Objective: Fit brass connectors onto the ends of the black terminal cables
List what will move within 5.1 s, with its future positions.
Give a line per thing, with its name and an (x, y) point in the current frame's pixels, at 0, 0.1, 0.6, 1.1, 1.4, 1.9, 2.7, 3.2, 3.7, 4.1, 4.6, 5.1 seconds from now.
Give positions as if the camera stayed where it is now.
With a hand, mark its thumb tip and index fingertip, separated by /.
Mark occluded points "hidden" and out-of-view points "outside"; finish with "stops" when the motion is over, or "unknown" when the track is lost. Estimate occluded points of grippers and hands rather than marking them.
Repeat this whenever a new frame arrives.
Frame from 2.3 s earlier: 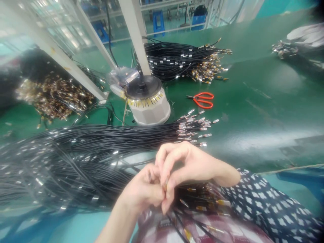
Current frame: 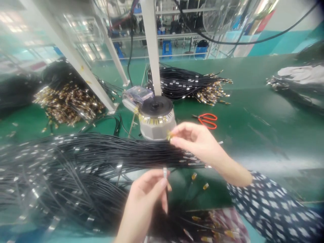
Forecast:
black cable with metal plug: (166, 181) (166, 182) (169, 183) (170, 184) (170, 184) (169, 183) (168, 181) (166, 179) (164, 179) (169, 190) (179, 196) hidden
small yellow tape piece: (170, 136) (173, 156) (172, 175) (172, 175) (172, 176) (170, 177) (169, 176) (167, 176) (165, 175) hidden hidden hidden
left hand: (168, 178)/(169, 176) (169, 178)/(169, 173) (171, 184)/(168, 173) (172, 185)/(171, 173) (172, 185)/(170, 174) (169, 178)/(169, 176) (171, 180)/(169, 186) (171, 180)/(167, 185) (171, 181)/(166, 187) (172, 188)/(173, 198) (179, 191)/(182, 197) (170, 181)/(171, 177)
right hand: (170, 141)/(172, 138) (173, 158)/(176, 158) (173, 180)/(176, 183) (173, 179)/(177, 183) (174, 180)/(177, 183) (173, 179)/(176, 183) (171, 175)/(174, 181) (171, 171)/(171, 178) (167, 175)/(166, 174) (169, 187)/(171, 188) (193, 156)/(187, 157) (194, 191)/(193, 193)

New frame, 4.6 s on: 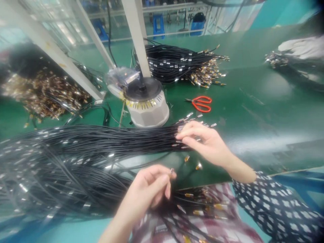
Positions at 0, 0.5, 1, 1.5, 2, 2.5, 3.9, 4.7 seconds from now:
black cable with metal plug: hidden hidden hidden hidden hidden (168, 149) (165, 165) (168, 168)
small yellow tape piece: hidden hidden hidden hidden hidden (209, 147) (165, 154) (170, 168)
left hand: (170, 174)/(174, 179) (162, 165)/(164, 162) (154, 151)/(158, 148) (152, 152)/(156, 149) (162, 153)/(168, 147) (161, 151)/(164, 148) (169, 167)/(168, 168) (170, 168)/(170, 170)
right hand: (183, 139)/(178, 140) (186, 172)/(186, 174) (195, 208)/(201, 208) (193, 203)/(197, 202) (200, 174)/(199, 179) (215, 146)/(209, 142) (170, 155)/(173, 159) (172, 167)/(176, 160)

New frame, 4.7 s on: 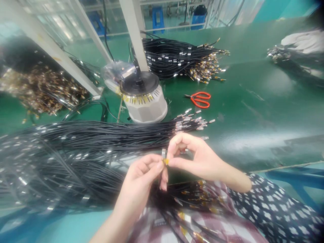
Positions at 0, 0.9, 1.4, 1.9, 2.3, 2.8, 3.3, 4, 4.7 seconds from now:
black cable with metal plug: (164, 162) (164, 161) (164, 161) (164, 161) (164, 160) (164, 160) (159, 158) (157, 156) (155, 155)
small yellow tape piece: (166, 162) (165, 158) (165, 160) (165, 160) (165, 159) (164, 158) (161, 157) (159, 155) (156, 154)
left hand: (166, 162)/(166, 165) (166, 162)/(167, 167) (167, 162)/(167, 168) (166, 162)/(167, 166) (167, 163)/(167, 168) (166, 162)/(166, 167) (161, 157)/(164, 164) (160, 157)/(161, 164) (159, 159)/(156, 163)
right hand: (168, 161)/(171, 154) (169, 159)/(170, 155) (170, 158)/(169, 153) (169, 160)/(170, 155) (170, 158)/(170, 153) (170, 157)/(168, 151) (168, 157)/(169, 152) (158, 149)/(161, 154) (160, 153)/(162, 157)

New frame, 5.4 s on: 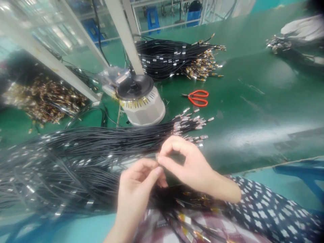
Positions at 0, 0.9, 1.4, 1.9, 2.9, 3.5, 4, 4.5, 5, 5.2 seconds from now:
red-handled scissors: (196, 98) (196, 98) (198, 96) (209, 95) (209, 169) (210, 175) (209, 177) (221, 154) (212, 162) (210, 166)
black cable with metal plug: hidden (175, 153) (173, 151) (175, 153) (178, 171) (179, 178) (179, 180) (180, 156) (178, 174) (179, 178)
black cable with metal plug: hidden hidden hidden hidden hidden hidden hidden (181, 148) (179, 163) (179, 164)
left hand: (163, 168)/(161, 174) (170, 160)/(173, 158) (169, 157)/(171, 162) (171, 159)/(175, 157) (174, 173)/(179, 174) (173, 179)/(180, 180) (176, 179)/(181, 182) (172, 153)/(177, 150) (165, 166)/(172, 163) (166, 169)/(172, 165)
right hand: (161, 160)/(164, 164) (204, 102)/(201, 99) (199, 99)/(199, 96) (206, 102)/(201, 104) (205, 161)/(214, 163) (203, 181)/(217, 176) (203, 184)/(217, 174) (206, 162)/(220, 161) (203, 173)/(218, 165) (201, 173)/(216, 167)

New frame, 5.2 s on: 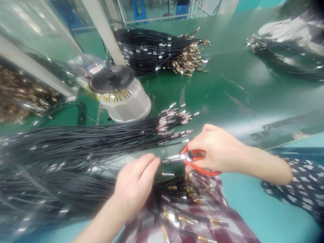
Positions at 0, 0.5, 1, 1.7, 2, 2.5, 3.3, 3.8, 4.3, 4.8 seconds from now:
red-handled scissors: (192, 159) (190, 162) (191, 154) (205, 160) (205, 156) (208, 153) (205, 149) (198, 151) (198, 160) (197, 166)
black cable with metal plug: (164, 161) (162, 164) (163, 164) (149, 183) hidden hidden hidden hidden hidden hidden
small bunch of black cables: hidden hidden hidden hidden hidden (167, 145) (156, 144) (158, 152) (163, 160) (164, 162)
left hand: (150, 166)/(157, 161) (150, 168)/(157, 166) (151, 166)/(159, 164) (145, 177)/(142, 193) unknown
right hand: (185, 167)/(199, 160) (183, 167)/(200, 161) (180, 163)/(196, 159) (199, 166)/(210, 164) (199, 165)/(210, 162) (200, 161)/(215, 158) (196, 157)/(207, 157) (190, 159)/(197, 149) (196, 156)/(200, 155) (196, 161)/(210, 164)

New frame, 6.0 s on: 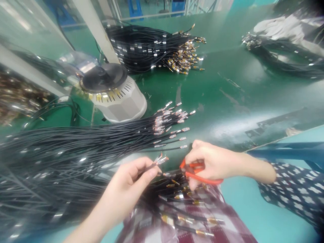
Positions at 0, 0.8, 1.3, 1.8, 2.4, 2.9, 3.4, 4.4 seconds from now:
red-handled scissors: (192, 171) (193, 174) (191, 172) (196, 150) (206, 136) (197, 149) (195, 160) (196, 177)
small bunch of black cables: (156, 164) (155, 167) (155, 167) (162, 181) (168, 155) (169, 176) (158, 177) (159, 185)
left hand: (157, 167)/(158, 175) (156, 171)/(158, 178) (157, 170)/(158, 178) (161, 184)/(161, 189) (155, 156)/(163, 154) (160, 174)/(168, 165) (166, 180)/(170, 178) (167, 188)/(169, 198)
right hand: (186, 184)/(201, 179) (187, 191)/(205, 173) (186, 185)/(203, 170) (183, 163)/(196, 159) (195, 145)/(202, 145) (181, 163)/(189, 158) (186, 178)/(197, 166) (191, 193)/(210, 171)

